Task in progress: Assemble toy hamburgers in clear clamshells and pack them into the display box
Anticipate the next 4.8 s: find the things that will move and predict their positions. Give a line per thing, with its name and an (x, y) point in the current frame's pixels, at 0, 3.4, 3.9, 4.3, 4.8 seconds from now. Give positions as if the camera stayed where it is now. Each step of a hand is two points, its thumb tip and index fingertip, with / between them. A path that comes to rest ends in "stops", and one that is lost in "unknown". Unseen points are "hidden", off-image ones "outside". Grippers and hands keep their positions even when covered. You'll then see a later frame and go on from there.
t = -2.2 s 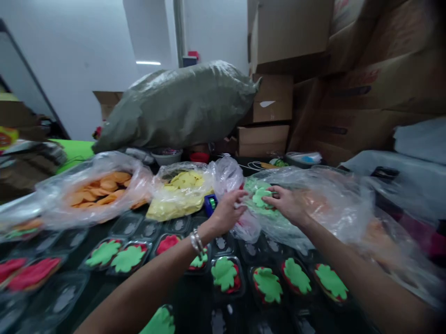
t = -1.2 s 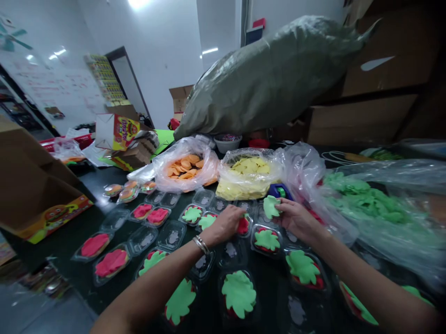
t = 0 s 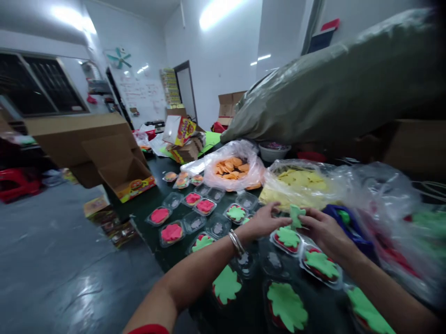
green toy lettuce leaf: (296, 216) hidden hidden (205, 206) (205, 206)
green toy lettuce leaf: hidden hidden hidden (332, 229) (168, 224)
bunch of green toy lettuce leaves: hidden hidden outside (351, 247) (237, 247)
left hand: (290, 226)/(285, 210) (294, 230)/(302, 233) (369, 253)/(365, 256) (330, 237)/(324, 232) (165, 223)/(169, 221)

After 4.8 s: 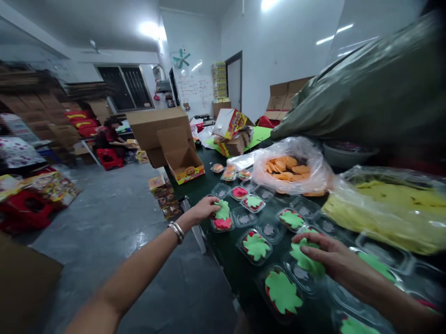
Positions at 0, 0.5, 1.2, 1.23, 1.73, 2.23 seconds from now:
green toy lettuce leaf: (222, 210) (220, 216) (214, 218) stops
bunch of green toy lettuce leaves: (307, 256) (260, 230) (244, 224) (244, 225) (242, 231) (240, 224)
left hand: (220, 209)/(223, 207) (218, 221)/(222, 216) (215, 220)/(217, 215) (215, 219)/(217, 215) (215, 221)/(218, 216) (216, 224)/(219, 225)
right hand: (298, 246)/(293, 245) (256, 227)/(255, 219) (241, 222)/(241, 216) (240, 222)/(240, 216) (240, 227)/(239, 222) (239, 219)/(238, 214)

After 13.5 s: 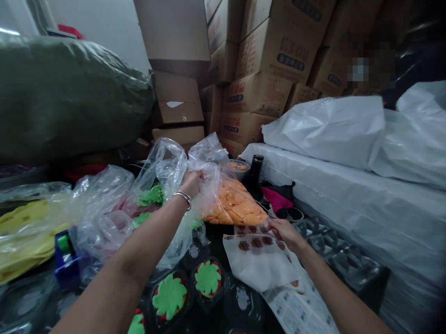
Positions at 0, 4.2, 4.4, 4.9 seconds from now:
handful of orange toy buns: hidden (188, 276) outside outside
orange toy bun: hidden hidden (253, 240) outside
left hand: (205, 169)/(204, 173) (187, 274)/(197, 261) outside/(160, 320) outside

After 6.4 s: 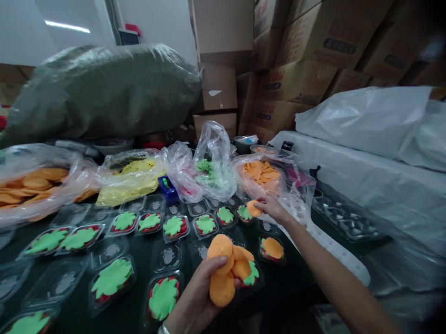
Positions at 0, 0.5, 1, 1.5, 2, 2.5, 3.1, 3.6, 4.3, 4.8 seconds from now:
handful of orange toy buns: (226, 268) (211, 256) (204, 263) (201, 266) (201, 278) (154, 313) (163, 316) (200, 313) (181, 308) (148, 326)
orange toy bun: (254, 208) (245, 216) stops
orange toy bun: hidden (225, 241) (225, 218) stops
orange toy bun: hidden hidden hidden (200, 248) (207, 225) stops
orange toy bun: hidden hidden hidden hidden (206, 253) (210, 253) (220, 286) (234, 280) (254, 274) (254, 274)
orange toy bun: hidden hidden hidden hidden (213, 270) (173, 286) (180, 286) (224, 277) (214, 286) (217, 281)
left hand: (228, 256)/(232, 254) (213, 249)/(216, 244) (206, 251)/(207, 248) (210, 257)/(213, 249) (207, 265)/(209, 263) (157, 285)/(161, 282) (170, 288)/(171, 284) (208, 284)/(209, 276) (189, 281)/(189, 273) (157, 294)/(159, 281)
right hand: (252, 204)/(255, 206) (221, 231)/(218, 232) (226, 212)/(224, 207) (198, 243)/(198, 243) (206, 221)/(204, 220) (209, 259)/(204, 253) (218, 291)/(213, 282) (230, 277)/(226, 266) (220, 298)/(213, 277) (216, 281)/(207, 269)

